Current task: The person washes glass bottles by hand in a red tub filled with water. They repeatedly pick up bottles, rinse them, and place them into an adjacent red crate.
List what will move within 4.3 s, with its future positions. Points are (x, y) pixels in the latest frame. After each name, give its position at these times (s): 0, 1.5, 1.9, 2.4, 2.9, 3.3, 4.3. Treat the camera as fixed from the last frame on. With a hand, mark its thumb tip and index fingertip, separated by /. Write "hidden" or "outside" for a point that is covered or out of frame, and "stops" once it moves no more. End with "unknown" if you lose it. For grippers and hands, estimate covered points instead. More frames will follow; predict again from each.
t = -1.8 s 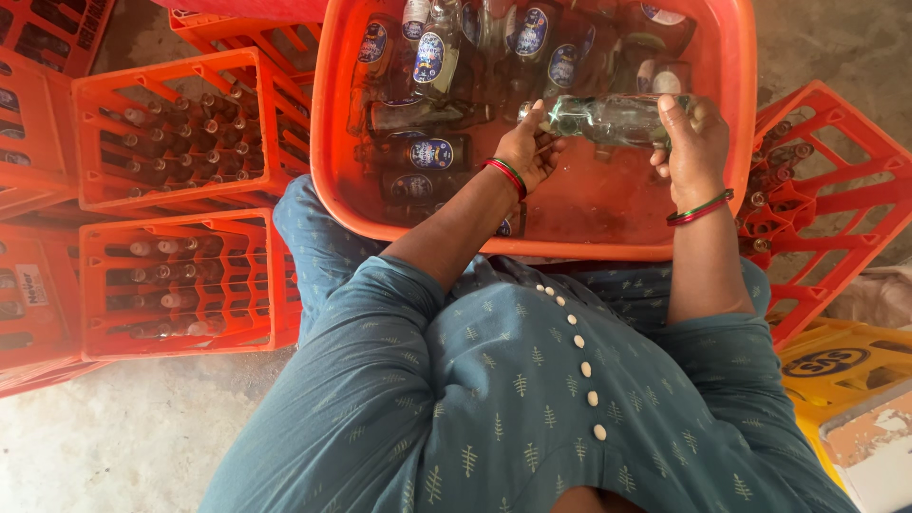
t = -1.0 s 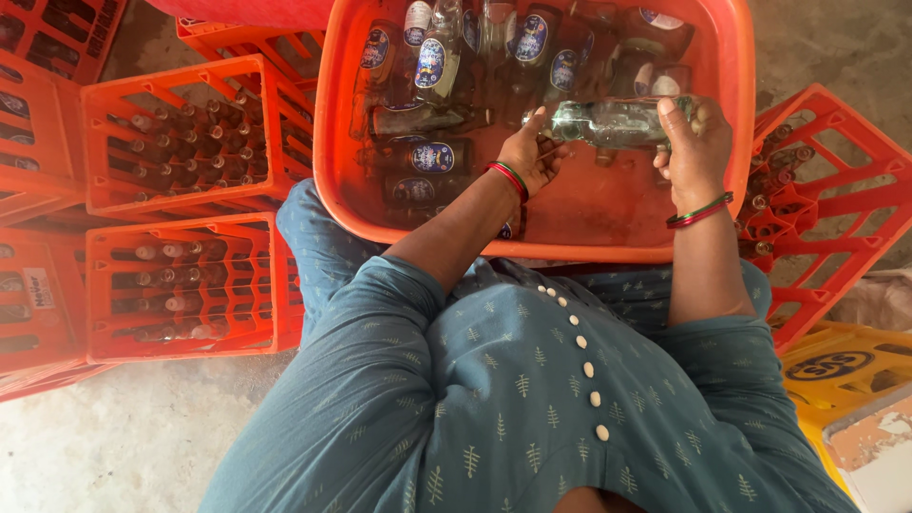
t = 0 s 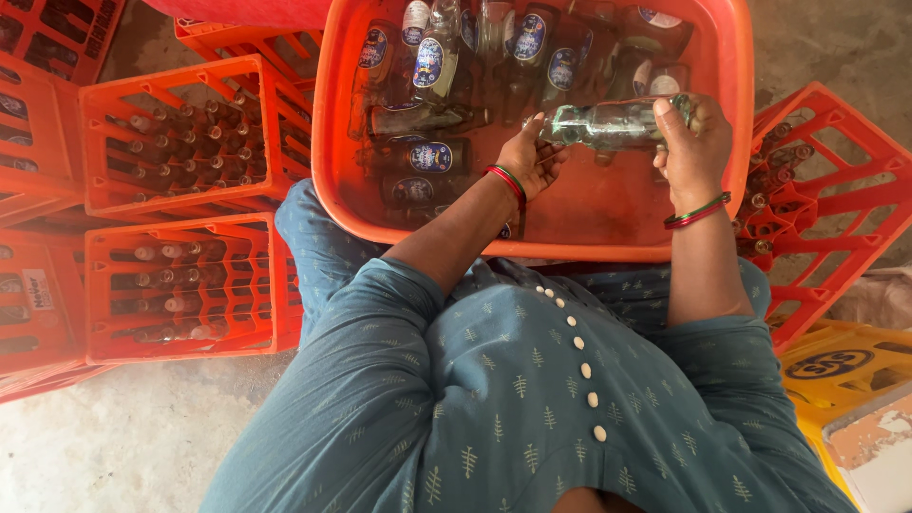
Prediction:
left hand: (540, 113)/(554, 138) (543, 121)/(560, 144) (543, 121)/(560, 146) (545, 122)/(561, 148) (544, 123)/(560, 149) (547, 117)/(557, 143) (542, 94)/(568, 113)
right hand: (661, 101)/(668, 105) (665, 103)/(673, 103) (666, 102)/(674, 103) (665, 103)/(675, 102) (663, 103)/(673, 102) (670, 100)/(681, 97) (668, 105)/(681, 87)

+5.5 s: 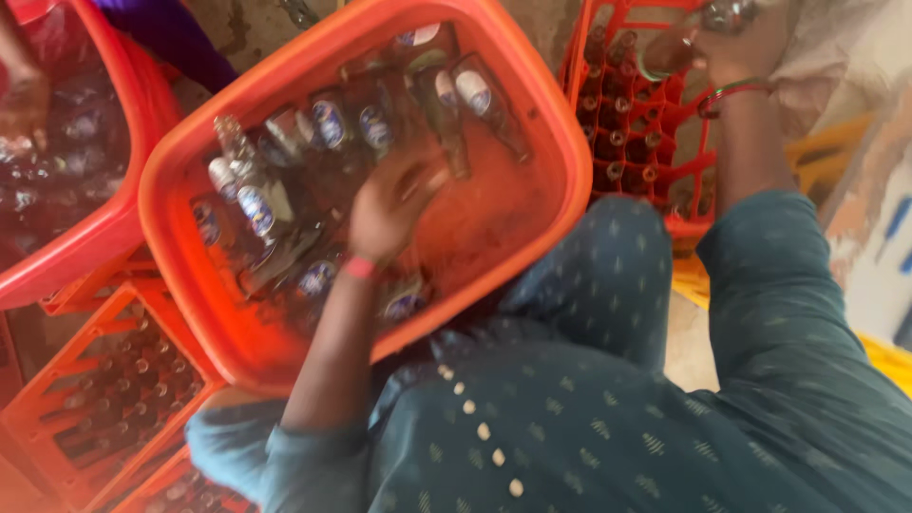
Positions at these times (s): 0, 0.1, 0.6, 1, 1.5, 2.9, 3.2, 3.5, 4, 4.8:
clear glass bottle: (694, 36) (713, 29) (672, 46) hidden hidden hidden hidden hidden hidden hidden
glass bottle with blue and white label: (442, 111) (442, 111) (442, 111) (442, 111) (437, 99) (424, 153) (423, 149) (408, 183) (417, 178) (408, 176)
left hand: (438, 183)/(431, 153) (401, 197)/(392, 177) (372, 184)/(371, 172) (375, 204)/(371, 192) (392, 244)/(378, 219) (347, 193)/(318, 191) (344, 199)/(330, 193) (330, 199)/(328, 192) (330, 199)/(321, 193) (328, 191)/(321, 180)
right hand: (698, 25)/(730, 6) (704, 25)/(745, 8) (661, 40)/(683, 32) outside (478, 181)/(461, 178) (448, 125)/(425, 143) (447, 125)/(448, 138) (422, 145)/(404, 158) (455, 137)/(431, 182) (440, 132)/(413, 161)

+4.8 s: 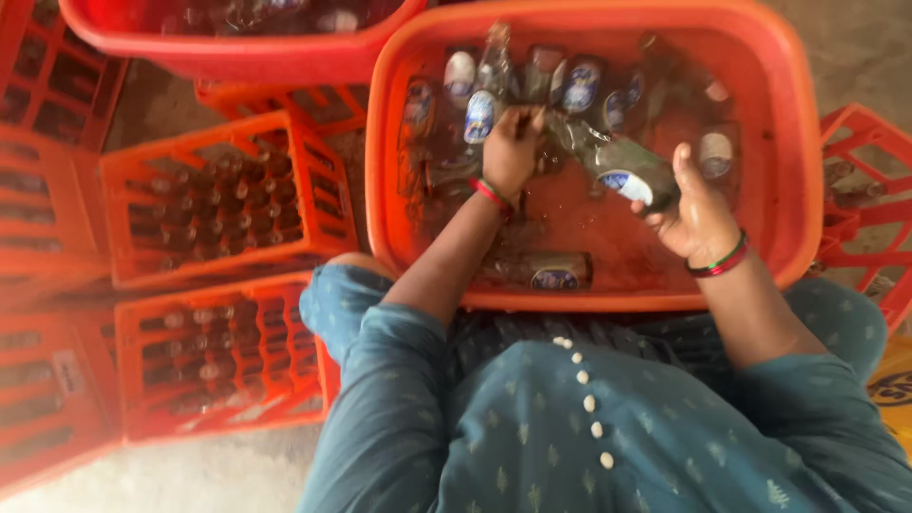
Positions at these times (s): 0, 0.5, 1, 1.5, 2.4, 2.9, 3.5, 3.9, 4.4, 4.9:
glass bottle with blue and white label: (617, 161) (628, 162) (629, 157) (631, 152) (631, 134) (625, 131) (623, 138) (619, 137) (618, 138) (620, 127)
left hand: (563, 129)/(560, 118) (566, 125)/(562, 112) (556, 118)/(539, 125) (542, 127)/(546, 133) (535, 119)/(540, 138) (537, 102)/(538, 119) (521, 111)/(549, 121) (519, 115)/(545, 126) (521, 116)/(544, 129) (533, 96)/(536, 103)
right hand: (694, 137)/(645, 149) (695, 141)/(645, 169) (696, 151)/(669, 147) (711, 130)/(682, 152) (696, 121)/(693, 119) (696, 122)/(675, 122) (670, 123)/(673, 129) (662, 125)/(672, 131) (667, 125)/(677, 134) (687, 112)/(655, 125)

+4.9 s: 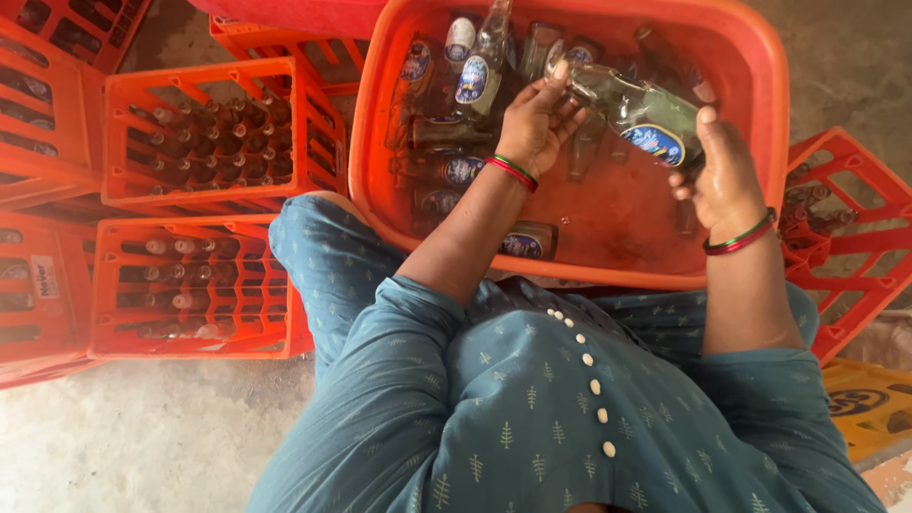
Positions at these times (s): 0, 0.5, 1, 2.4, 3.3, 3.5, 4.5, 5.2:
glass bottle with blue and white label: (641, 114) (633, 119) (634, 121) (657, 130) (657, 129) (631, 130) outside (828, 259)
left hand: (556, 73)/(558, 80) (543, 89)/(553, 102) (544, 96)/(551, 112) (562, 133)/(572, 147) (562, 139)/(574, 153) (589, 119)/(610, 129) (666, 186)/(672, 156) (618, 193)/(599, 157)
right hand: (712, 104)/(674, 117) (693, 106)/(668, 135) (693, 107)/(686, 127) (699, 112)/(719, 110) (701, 118)/(716, 115) (679, 117)/(699, 124) outside (826, 247)/(831, 259)

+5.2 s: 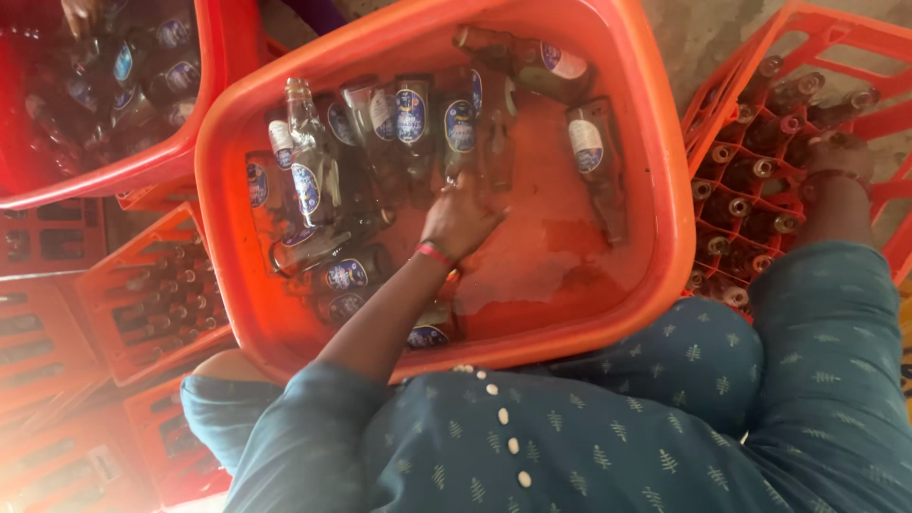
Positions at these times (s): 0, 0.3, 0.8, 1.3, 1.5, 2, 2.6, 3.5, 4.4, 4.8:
glass bottle with blue and white label: (460, 138) (459, 150) (460, 143) (483, 172) (482, 176) (486, 179) (483, 182) (483, 169) (524, 158) (508, 157)
left hand: (504, 213)/(473, 180) (519, 188)/(477, 192) (433, 129)/(424, 129) (399, 178)/(406, 174) (406, 173)/(412, 176) (409, 178)/(420, 186) (407, 183)/(421, 187) (404, 139)/(402, 114) (436, 148)/(438, 129) (420, 153)/(437, 141)
right hand: (806, 134)/(822, 142) (809, 107)/(835, 90) (548, 115)/(552, 96) (497, 183)/(501, 159) (489, 195)/(494, 170) (486, 196)/(496, 162) (477, 203)/(489, 165) (542, 156)/(536, 149) (572, 135)/(543, 149) (592, 122)/(573, 132)

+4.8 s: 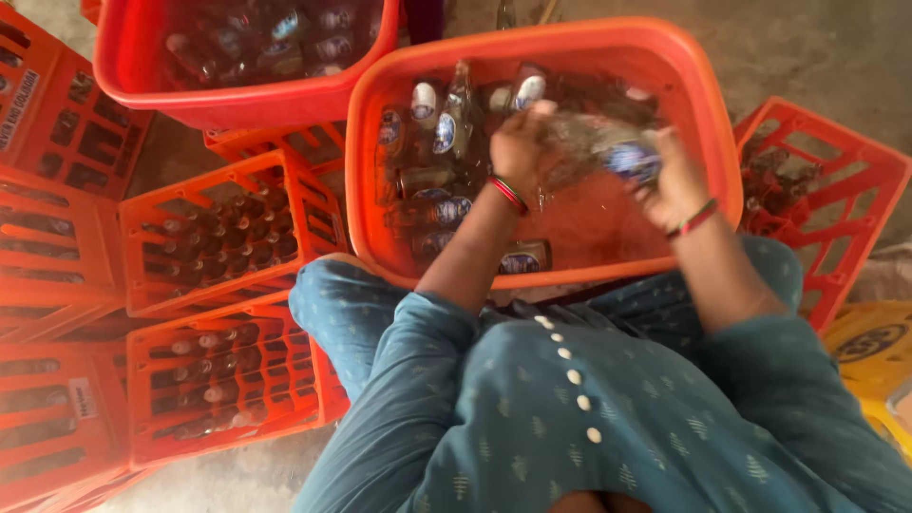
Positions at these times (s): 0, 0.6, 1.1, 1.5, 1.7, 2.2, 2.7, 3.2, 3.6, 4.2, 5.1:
glass bottle with blue and white label: (606, 145) (605, 160) (595, 162) (621, 146) stops
left hand: (549, 115)/(560, 113) (553, 125)/(556, 118) (549, 119)/(556, 124) (550, 135)/(558, 149) (541, 142)/(558, 152) (538, 150)/(553, 163) (542, 153)/(556, 173) (543, 157)/(558, 174) (546, 159)/(559, 174) (547, 161)/(562, 179) (542, 149)/(558, 162)
right hand: (679, 133)/(660, 139) (655, 147)/(629, 147) (654, 138)/(621, 155) (673, 135)/(680, 120) (677, 129)/(685, 112) (673, 128)/(689, 109) (673, 129)/(689, 108) (669, 130)/(688, 107) (671, 131)/(691, 106) (664, 137)/(686, 107) (689, 129)/(692, 111)

